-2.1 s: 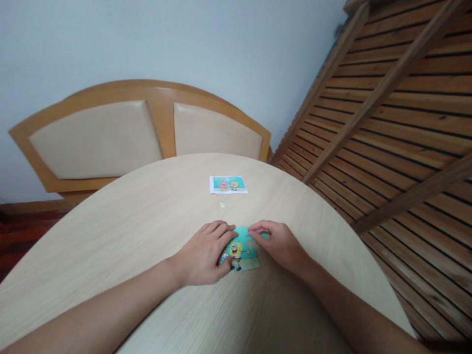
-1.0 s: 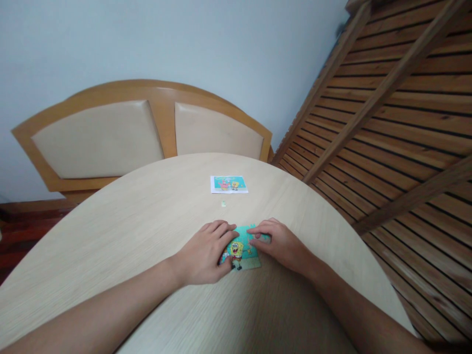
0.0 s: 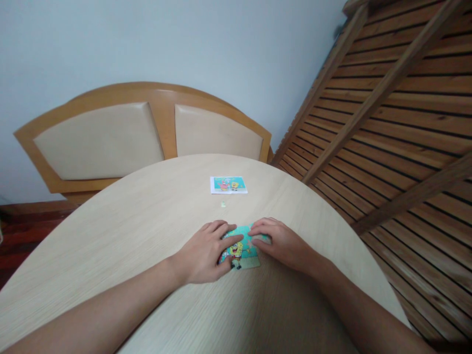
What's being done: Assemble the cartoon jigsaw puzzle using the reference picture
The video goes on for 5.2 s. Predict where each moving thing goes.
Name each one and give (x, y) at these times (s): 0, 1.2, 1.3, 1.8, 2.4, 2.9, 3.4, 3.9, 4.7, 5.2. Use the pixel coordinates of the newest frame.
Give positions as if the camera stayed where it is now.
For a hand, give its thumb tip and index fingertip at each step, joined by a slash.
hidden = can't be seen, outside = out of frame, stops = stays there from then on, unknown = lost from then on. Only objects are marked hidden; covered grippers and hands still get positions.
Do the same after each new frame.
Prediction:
turquoise puzzle piece: hidden (253, 227) (253, 227) (253, 227) (253, 227) (253, 227) (254, 226) (260, 229) (263, 229) (258, 228)
left hand: (229, 259)/(245, 240) (228, 250)/(243, 237) (228, 251)/(243, 237) (228, 250)/(243, 237) (228, 250)/(243, 237) (228, 250)/(243, 237) (236, 261)/(245, 244) (238, 257)/(243, 231) (205, 246)/(209, 219) (211, 240)/(211, 223)
right hand: (255, 240)/(250, 238) (264, 243)/(256, 239) (261, 243)/(255, 238) (255, 239)/(249, 238) (250, 243)/(247, 242) (255, 236)/(253, 238) (254, 230)/(253, 224) (259, 231)/(259, 227) (262, 230)/(262, 227) (255, 231)/(253, 228)

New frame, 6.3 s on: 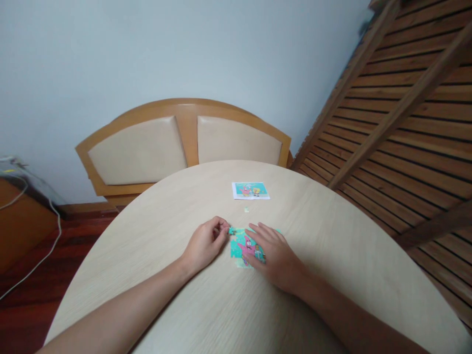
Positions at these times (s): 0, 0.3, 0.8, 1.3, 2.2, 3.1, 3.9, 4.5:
pale green puzzle piece: (246, 210) (246, 210) (246, 210) (246, 210) (246, 210) (246, 209) (247, 209) (238, 243)
left hand: (228, 229)/(229, 232) (229, 233)/(232, 237) (233, 238)/(235, 241) (231, 238)/(232, 241) (228, 238)/(230, 231) (235, 250)/(237, 230) (230, 243)/(237, 230) (234, 242)/(238, 241)
right hand: (247, 253)/(245, 231) (246, 258)/(242, 236) (246, 257)/(237, 240) (246, 257)/(236, 243) (250, 237)/(246, 230) (247, 212)/(248, 207) (247, 212)/(250, 211) (242, 240)/(239, 236)

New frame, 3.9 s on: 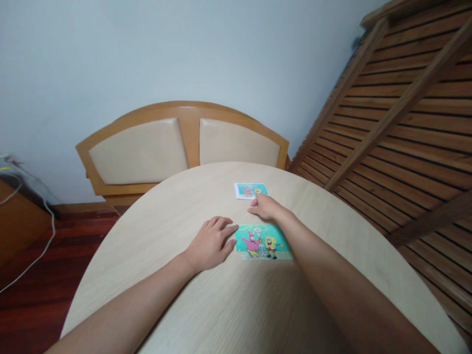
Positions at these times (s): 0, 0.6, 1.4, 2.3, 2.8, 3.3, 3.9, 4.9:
cartoon jigsaw puzzle: (262, 242) (262, 242) (262, 242) (262, 242) (262, 240) (265, 238) (267, 237) (300, 204)
pale green puzzle piece: (249, 208) (243, 240) (240, 254) (239, 255) (239, 256) hidden hidden hidden
left hand: (235, 240)/(241, 228) (240, 239)/(243, 238) (234, 252)/(237, 257) (236, 252)/(239, 232) (237, 251)/(239, 231) (241, 245)/(243, 230) (244, 249)/(246, 229) (233, 236)/(234, 223)
right hand: (249, 212)/(252, 210) (246, 237)/(243, 234) (252, 257)/(246, 248) (252, 258)/(245, 248) (253, 258)/(246, 247) (260, 253)/(251, 242) (260, 251)/(251, 241) (274, 215)/(276, 208)

